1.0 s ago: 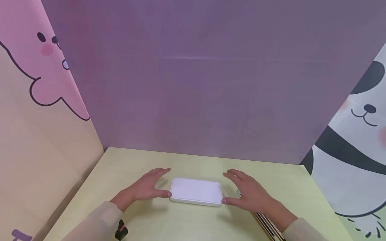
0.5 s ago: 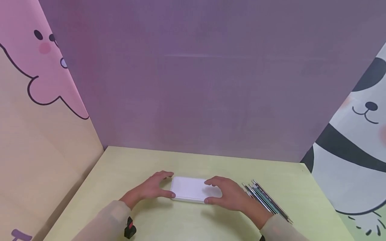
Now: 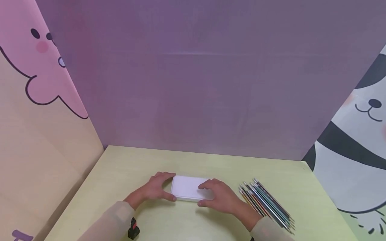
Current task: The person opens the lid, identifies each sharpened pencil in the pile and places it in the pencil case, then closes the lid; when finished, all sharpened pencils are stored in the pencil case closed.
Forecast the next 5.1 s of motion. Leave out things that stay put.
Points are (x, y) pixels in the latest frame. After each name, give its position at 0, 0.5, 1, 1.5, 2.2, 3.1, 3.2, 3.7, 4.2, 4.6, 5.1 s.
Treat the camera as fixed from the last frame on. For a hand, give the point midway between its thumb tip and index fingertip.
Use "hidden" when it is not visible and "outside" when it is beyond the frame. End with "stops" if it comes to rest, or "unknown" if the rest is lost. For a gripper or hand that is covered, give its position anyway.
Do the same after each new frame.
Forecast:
right hand: (205, 193) (203, 194) (205, 190) (206, 189) (206, 189) (228, 183) (229, 183) (228, 173) (227, 164) stops

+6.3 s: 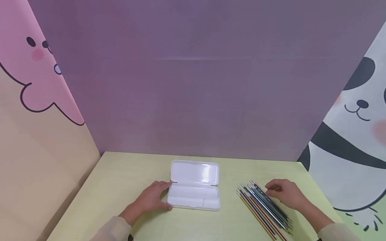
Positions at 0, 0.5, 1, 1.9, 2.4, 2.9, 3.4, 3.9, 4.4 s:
red patterned pencil: (270, 199) (270, 199) (271, 199) (265, 188) (230, 179) (200, 184) (196, 194) stops
right hand: (270, 187) (276, 194) (277, 195) (269, 186) (235, 177) (211, 184) (205, 191) (206, 190) (228, 178)

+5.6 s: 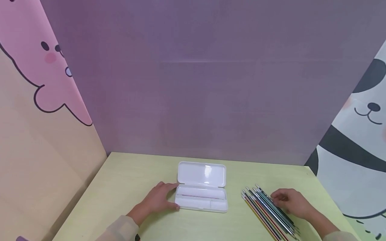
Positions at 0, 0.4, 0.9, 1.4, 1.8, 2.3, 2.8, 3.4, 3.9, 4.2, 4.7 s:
black pencil: (275, 204) (276, 203) (275, 200) (250, 185) (220, 181) (202, 189) (201, 195) stops
right hand: (277, 197) (278, 198) (276, 195) (253, 182) (225, 180) (208, 186) (207, 192) (209, 189) (231, 180) (250, 182) (271, 191)

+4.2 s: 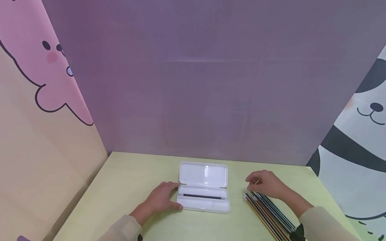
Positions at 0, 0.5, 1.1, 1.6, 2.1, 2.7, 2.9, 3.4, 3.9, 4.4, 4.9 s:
black and silver striped pencil: hidden (279, 210) (279, 210) (279, 206) (276, 202) (239, 182) (223, 181) (204, 186) (203, 193) stops
right hand: (251, 182) (272, 191) (276, 196) (276, 197) (273, 191) (239, 177) (224, 177) (207, 182) (205, 190) (206, 190) (210, 187)

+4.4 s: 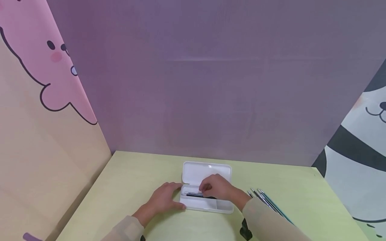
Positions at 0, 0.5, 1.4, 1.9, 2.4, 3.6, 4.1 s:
teal striped pencil: hidden hidden (281, 211) (281, 211) (281, 211) (279, 201) (248, 182)
right hand: (209, 190) (212, 187) (264, 184) (279, 199) (283, 203) (278, 194) (252, 180)

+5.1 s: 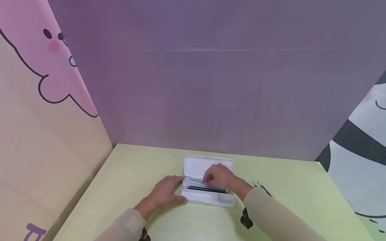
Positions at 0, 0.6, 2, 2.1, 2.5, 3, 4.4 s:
dark striped pencil: hidden hidden (280, 206) (280, 206) (280, 206) (280, 206) (275, 190)
right hand: (213, 182) (212, 183) (261, 176) (268, 179) (278, 191) (280, 195) (275, 184)

